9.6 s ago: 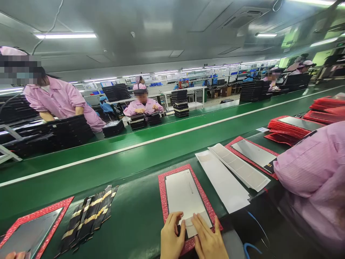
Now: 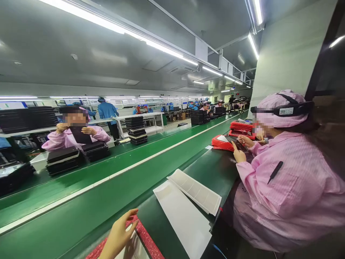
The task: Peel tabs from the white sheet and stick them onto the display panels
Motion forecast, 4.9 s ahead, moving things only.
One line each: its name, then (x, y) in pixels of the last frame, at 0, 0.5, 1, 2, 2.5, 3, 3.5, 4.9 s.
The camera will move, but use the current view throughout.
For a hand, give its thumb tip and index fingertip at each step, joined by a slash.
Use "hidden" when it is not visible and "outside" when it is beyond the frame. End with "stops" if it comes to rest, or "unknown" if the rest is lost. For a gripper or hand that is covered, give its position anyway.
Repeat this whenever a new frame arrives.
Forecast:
translucent gray adhesive tab: hidden (163, 190) (165, 190) (169, 185) (168, 185) (167, 185) (170, 186) outside
left hand: (138, 220)/(139, 212) (166, 204)/(162, 201) (164, 194)/(162, 194) (169, 197)/(169, 196) (169, 197)/(168, 196) (168, 198)/(166, 199) (163, 199)/(160, 197) outside

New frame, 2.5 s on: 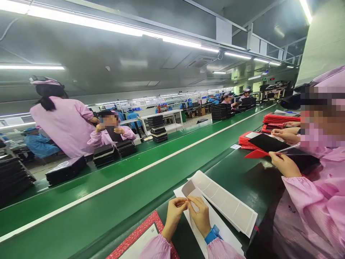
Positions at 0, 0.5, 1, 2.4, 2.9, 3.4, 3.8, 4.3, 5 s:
translucent gray adhesive tab: (189, 190) (187, 190) (191, 191) outside outside outside outside stops
left hand: (190, 203)/(189, 201) (189, 204)/(187, 205) (184, 203)/(180, 199) outside outside outside outside outside outside
right hand: (190, 202)/(187, 198) (190, 202)/(186, 202) (199, 194)/(197, 194) outside outside outside outside outside outside

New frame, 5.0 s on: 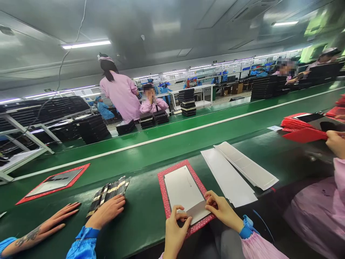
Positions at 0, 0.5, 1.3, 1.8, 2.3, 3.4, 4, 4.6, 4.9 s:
left hand: (191, 215)/(185, 211) (193, 218)/(184, 210) (192, 219)/(184, 207) (191, 219)/(185, 205) (189, 221)/(182, 201) (190, 215)/(180, 201) (188, 215)/(179, 201) (193, 216)/(180, 199) (193, 216)/(180, 198)
right hand: (207, 206)/(206, 200) (208, 206)/(206, 201) (207, 205)/(206, 201) (208, 206)/(206, 202) (210, 212)/(209, 193) (207, 205)/(206, 206) (207, 205)/(211, 210) (207, 204)/(209, 207) (207, 205)/(209, 206)

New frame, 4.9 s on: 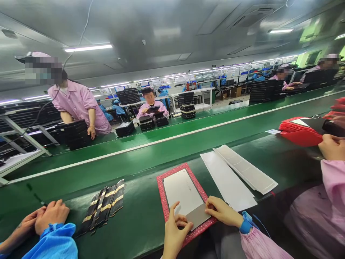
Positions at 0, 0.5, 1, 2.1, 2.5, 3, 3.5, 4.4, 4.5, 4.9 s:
left hand: (192, 221)/(180, 202) (192, 221)/(179, 203) (191, 221)/(179, 202) (190, 225)/(180, 201) (190, 226)/(181, 200) (189, 226)/(179, 204) (184, 220)/(179, 203) (181, 219)/(176, 203) (183, 220)/(176, 203) (184, 221)/(177, 203)
right hand: (207, 210)/(209, 211) (207, 210)/(209, 212) (208, 211)/(209, 212) (214, 218)/(209, 212) (215, 214)/(207, 208) (205, 237)/(200, 228) (209, 233)/(202, 223) (200, 234)/(197, 223) (200, 236)/(196, 224) (210, 227)/(206, 213)

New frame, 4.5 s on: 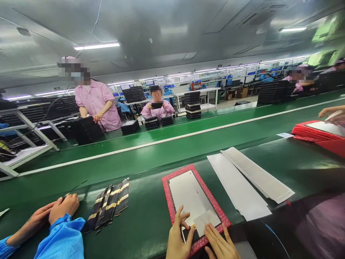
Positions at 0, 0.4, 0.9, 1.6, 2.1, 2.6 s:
right hand: (209, 243)/(205, 230) (220, 235)/(216, 220) (200, 246)/(198, 227) (202, 235)/(199, 220) (193, 243)/(193, 224) (212, 231)/(208, 216)

